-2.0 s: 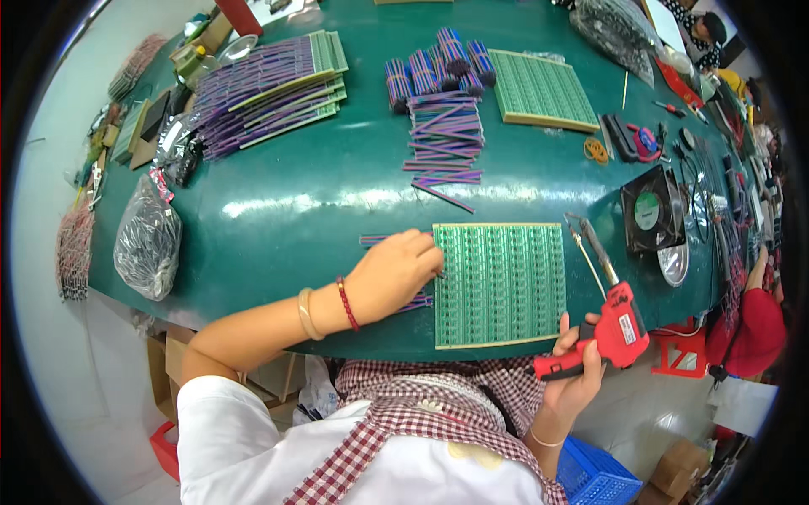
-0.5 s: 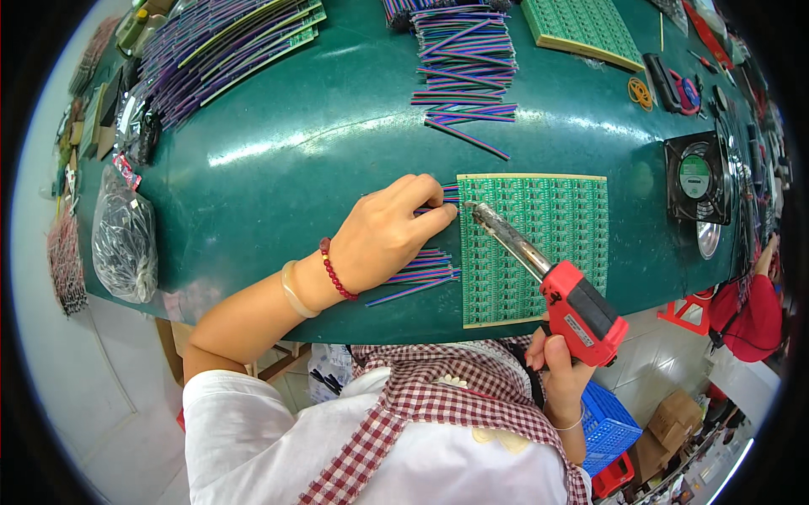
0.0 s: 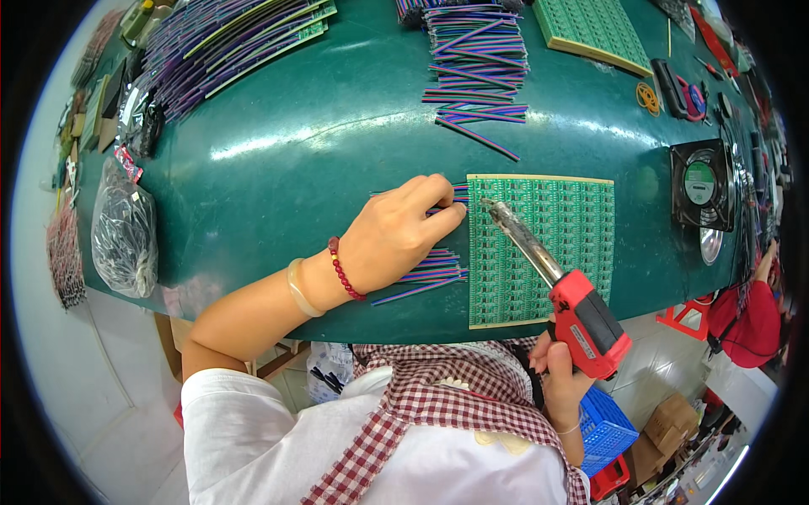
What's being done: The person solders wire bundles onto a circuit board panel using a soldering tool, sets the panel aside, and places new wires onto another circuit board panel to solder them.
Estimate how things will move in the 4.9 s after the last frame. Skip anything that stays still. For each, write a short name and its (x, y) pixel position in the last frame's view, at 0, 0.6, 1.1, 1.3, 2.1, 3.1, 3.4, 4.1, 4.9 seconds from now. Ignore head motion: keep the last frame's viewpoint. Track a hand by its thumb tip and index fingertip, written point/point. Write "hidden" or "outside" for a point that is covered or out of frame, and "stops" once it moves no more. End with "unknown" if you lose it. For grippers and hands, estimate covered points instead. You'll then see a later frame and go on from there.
red soldering gun: (580, 312) (570, 316) (576, 321) (570, 321) (596, 332) (579, 323) (570, 320) (573, 325) (565, 331)
right hand: (550, 345)/(553, 318) (540, 347)/(544, 331) (546, 347)/(544, 336) (537, 352)/(538, 336) (566, 362)/(571, 326) (548, 354)/(555, 325) (541, 350)/(545, 329) (541, 355)/(543, 335) (531, 361)/(540, 334)

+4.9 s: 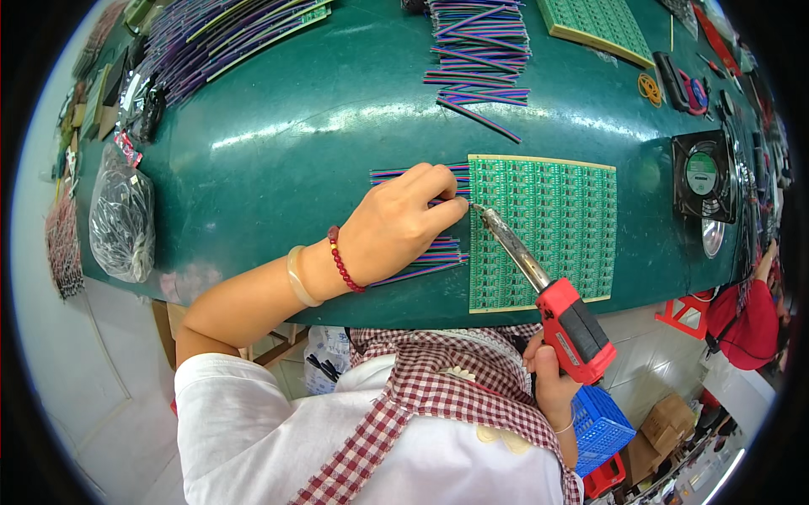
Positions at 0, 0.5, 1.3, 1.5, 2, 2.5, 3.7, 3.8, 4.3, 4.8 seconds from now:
red soldering gun: (566, 319) (580, 321) (590, 330) (589, 329) (571, 319) (574, 325) (568, 325) (569, 326) (580, 332) (588, 336)
multicolored ribbon wire: (434, 202) (435, 203) (455, 202) (455, 202) hidden hidden hidden hidden hidden hidden
multicolored ribbon wire: hidden hidden (449, 234) (452, 239) (434, 210) (434, 210) (436, 212) (436, 211) (439, 214) hidden
left hand: (438, 214)/(459, 206) (435, 216)/(457, 207) (433, 234)/(433, 225) (437, 233)/(438, 226) (448, 223)/(457, 216) (446, 223)/(458, 214) (446, 224)/(456, 217) (446, 224)/(457, 217) (447, 229)/(456, 219) (444, 241)/(445, 230)
right hand: (532, 349)/(541, 322) (547, 348)/(552, 318) (560, 357)/(563, 322) (558, 358)/(562, 322) (542, 349)/(545, 323) (541, 353)/(543, 329) (532, 356)/(533, 343) (530, 357)/(533, 341) (544, 362)/(551, 329) (557, 367)/(556, 330)

